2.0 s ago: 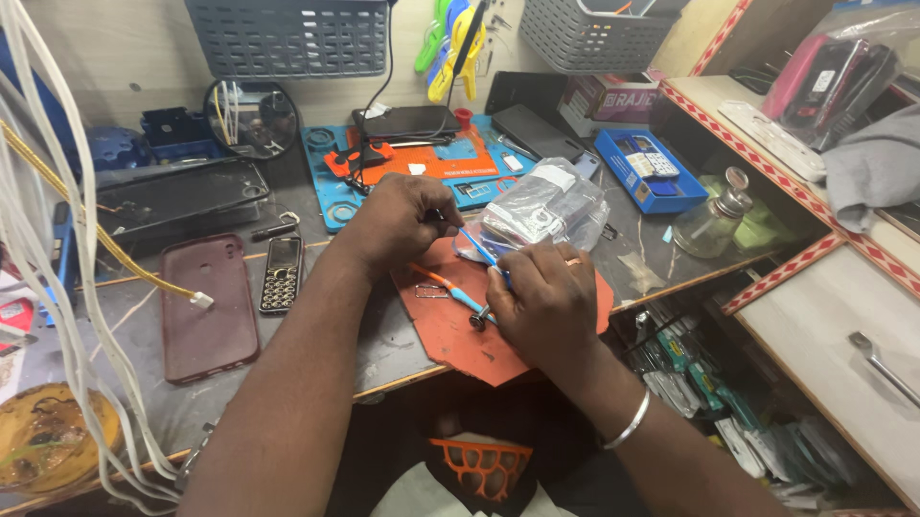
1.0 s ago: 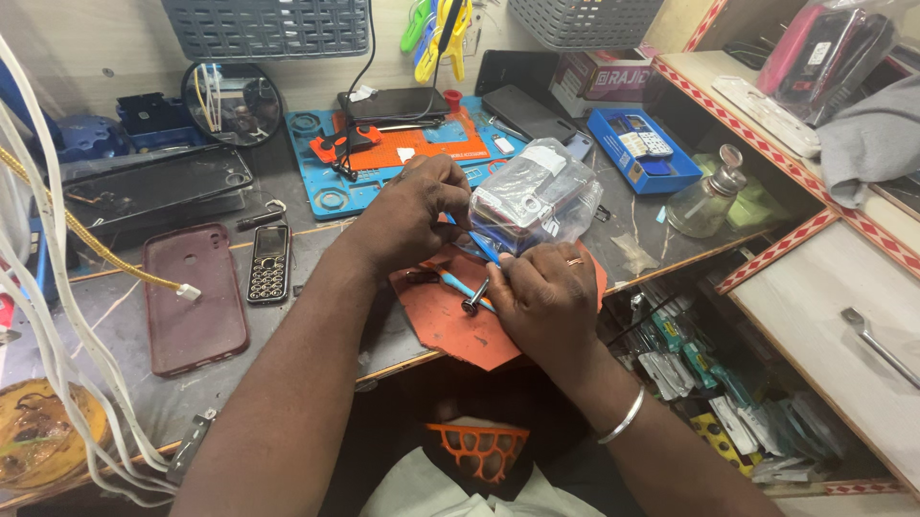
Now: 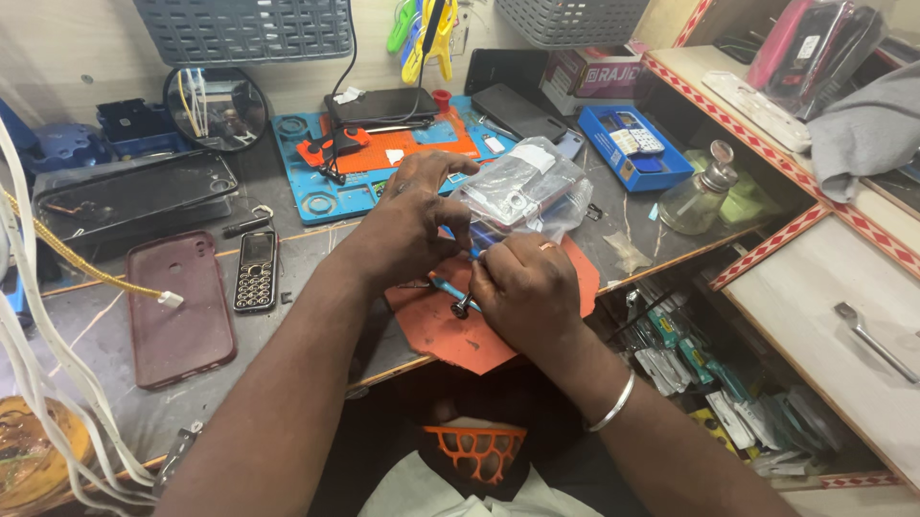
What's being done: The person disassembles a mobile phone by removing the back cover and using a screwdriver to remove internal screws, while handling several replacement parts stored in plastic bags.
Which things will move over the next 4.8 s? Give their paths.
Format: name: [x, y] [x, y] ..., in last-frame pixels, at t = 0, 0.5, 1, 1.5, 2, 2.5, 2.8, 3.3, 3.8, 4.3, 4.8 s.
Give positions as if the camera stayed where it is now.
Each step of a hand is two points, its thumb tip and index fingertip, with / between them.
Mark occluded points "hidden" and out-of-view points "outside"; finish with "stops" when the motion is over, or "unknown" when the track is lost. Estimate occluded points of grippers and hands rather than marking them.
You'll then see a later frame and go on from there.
left hand: [460, 257]/[458, 246] [443, 243]/[448, 230] [452, 252]/[455, 234] [462, 266]/[459, 237] [460, 252]/[468, 235] [484, 273]/[493, 252] [485, 271]/[492, 254] [484, 267]/[488, 233] [477, 254]/[468, 233] [473, 285]/[481, 242] [480, 278]/[488, 260]
right hand: [478, 263]/[495, 274] [499, 286]/[518, 281] [482, 268]/[501, 272] [490, 272]/[511, 271] [490, 273]/[503, 263] [493, 270]/[500, 258] [493, 266]/[501, 260] [496, 268]/[504, 260] [500, 277]/[512, 266] [504, 276]/[513, 264] [511, 277]/[520, 274]

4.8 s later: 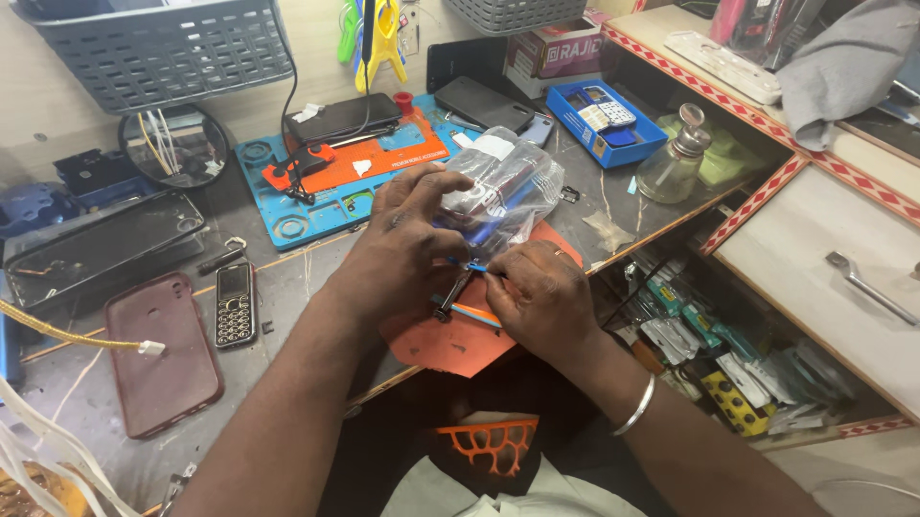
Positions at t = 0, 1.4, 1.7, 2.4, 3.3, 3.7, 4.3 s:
clear zip bag with blue seal: [503, 188] [513, 190] [510, 190] [505, 195] [496, 193] [496, 192] [482, 195]
blue smartphone: hidden hidden hidden hidden hidden [466, 245] [445, 234]
left hand: [457, 282]/[461, 262] [469, 291]/[475, 266] [471, 292]/[474, 263] [463, 276]/[458, 263] [430, 232]/[429, 218] [442, 211]/[431, 197] [454, 239]/[419, 213]
right hand: [488, 277]/[496, 272] [488, 280]/[496, 274] [483, 282]/[492, 271] [507, 290]/[522, 282] [488, 265]/[504, 267] [497, 241]/[511, 237] [551, 180]/[573, 176]

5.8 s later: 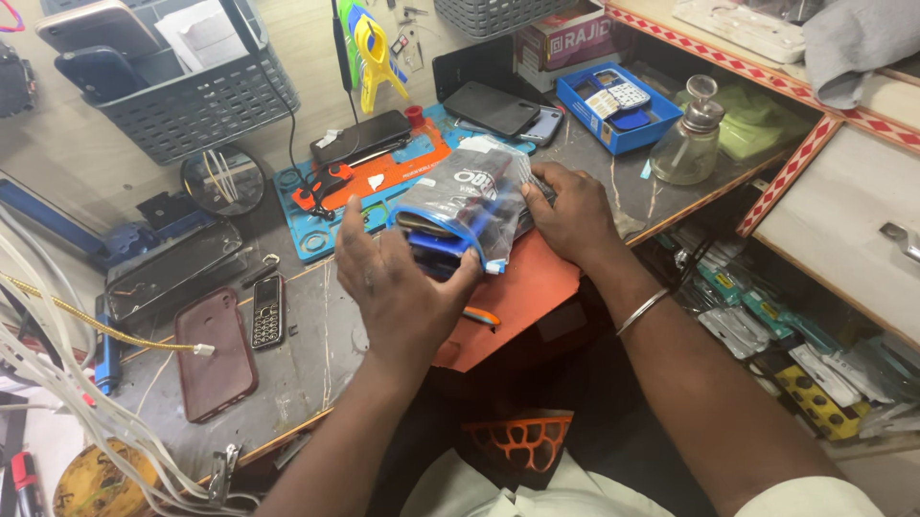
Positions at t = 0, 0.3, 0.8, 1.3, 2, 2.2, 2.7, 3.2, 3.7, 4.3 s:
blue smartphone: [438, 246] [441, 269] [469, 294] [457, 273] [446, 261] [446, 261] [450, 266] [464, 299] [464, 301] [337, 297]
left hand: [468, 256]/[403, 233] [466, 297]/[395, 274] [495, 328]/[430, 298] [453, 294]/[434, 280] [437, 275]/[436, 267] [437, 273]/[435, 271] [463, 287]/[459, 274] [449, 278]/[431, 268] [469, 308]/[461, 275] [283, 313]/[293, 294]
right hand: [525, 188]/[531, 171] [524, 190]/[530, 171] [525, 190]/[543, 167] [490, 301]/[488, 271] [466, 285]/[491, 279] [488, 280]/[499, 278] [475, 287]/[497, 281] [475, 337]/[500, 331] [476, 294]/[473, 273] [502, 263]/[501, 212]

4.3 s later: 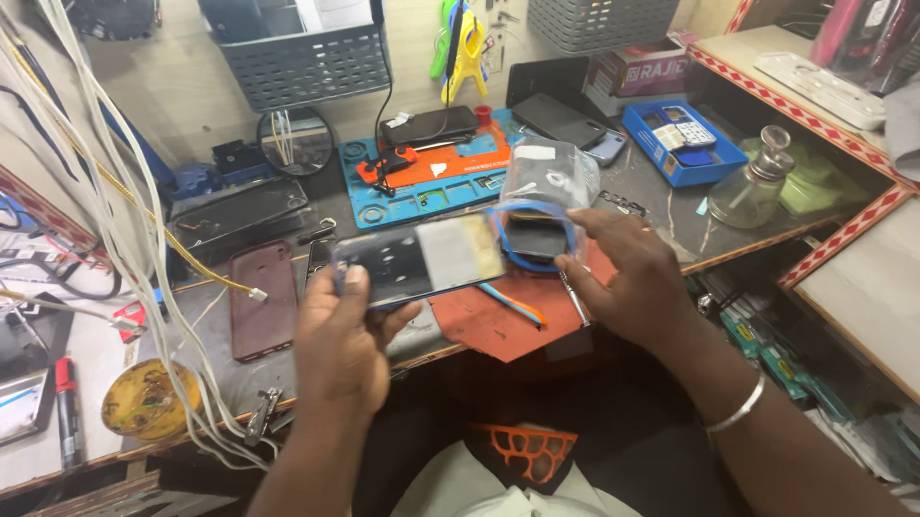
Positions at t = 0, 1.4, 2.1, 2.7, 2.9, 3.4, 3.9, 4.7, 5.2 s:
clear zip bag with blue seal: [545, 198] [561, 123] [561, 133] [577, 134] [574, 134] [561, 108] [568, 116] outside outside
blue smartphone: [418, 260] [436, 293] stops
left hand: [352, 268]/[361, 253] [485, 83]/[483, 77] [608, 57]/[604, 53] [633, 51]/[626, 47] [626, 52]/[630, 43] [548, 38]/[535, 33] [588, 42]/[566, 37] [474, 269]/[433, 200] unknown
right hand: [563, 262]/[573, 213] [638, 84]/[646, 84] [623, 61]/[626, 65] [639, 52]/[638, 51] [658, 53]/[654, 55] [671, 47]/[697, 8] [608, 42]/[610, 36] unknown

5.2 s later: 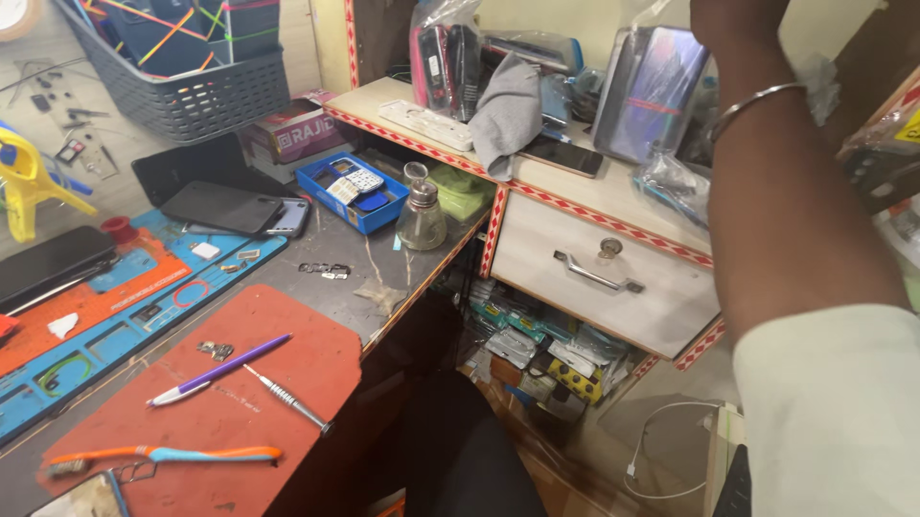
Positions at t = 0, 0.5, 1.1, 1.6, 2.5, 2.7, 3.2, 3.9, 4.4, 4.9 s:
blue smartphone: [79, 500] outside outside outside outside outside outside [188, 447] [188, 447] [197, 446]
silver precision screwdriver: [287, 399] [287, 399] [273, 371] hidden hidden hidden hidden [243, 325] [254, 320] [234, 296]
orange and blue toothbrush: [165, 455] [165, 455] [165, 455] [165, 455] [165, 455] [115, 462] [186, 302] [88, 362] stops
purple pen with white cap: [220, 371] [220, 371] [220, 371] [220, 371] [220, 371] [252, 361] [185, 305] [75, 362] stops

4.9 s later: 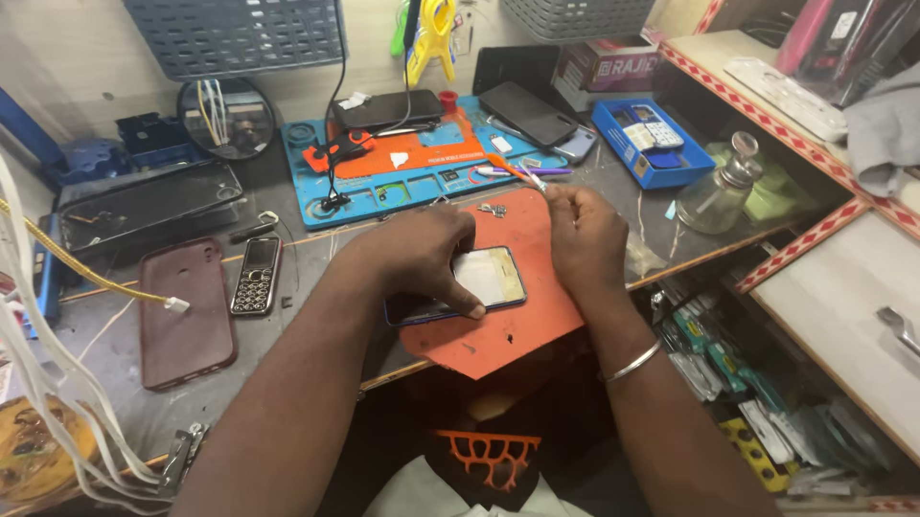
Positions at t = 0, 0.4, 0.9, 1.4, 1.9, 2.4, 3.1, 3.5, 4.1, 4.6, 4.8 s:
blue smartphone: [460, 286] [468, 249] [441, 244] [452, 239] [447, 249] [442, 179] [449, 180] [456, 182] [441, 192] [414, 181] [416, 184]
silver precision screwdriver: [536, 181] [556, 203] [503, 223] [509, 228] hidden hidden [509, 196] [506, 197] [477, 234] [483, 241] [483, 241]
left hand: [471, 320]/[457, 253] [490, 268]/[480, 200] [480, 210]/[483, 243] [494, 211]/[476, 248] [495, 224]/[484, 252] [448, 141]/[438, 151] [453, 146]/[429, 144] [464, 152]/[433, 153] [447, 154]/[421, 160] [415, 147]/[394, 151] [414, 145]/[387, 152]
right hand: [552, 187]/[556, 197] [549, 206]/[558, 192] [480, 242]/[521, 207] [479, 240]/[527, 205] [467, 250]/[524, 220] [490, 221]/[476, 215] [486, 221]/[477, 235] [487, 226]/[495, 232] [485, 232]/[473, 221] [523, 198]/[515, 183] [496, 154]/[495, 147]

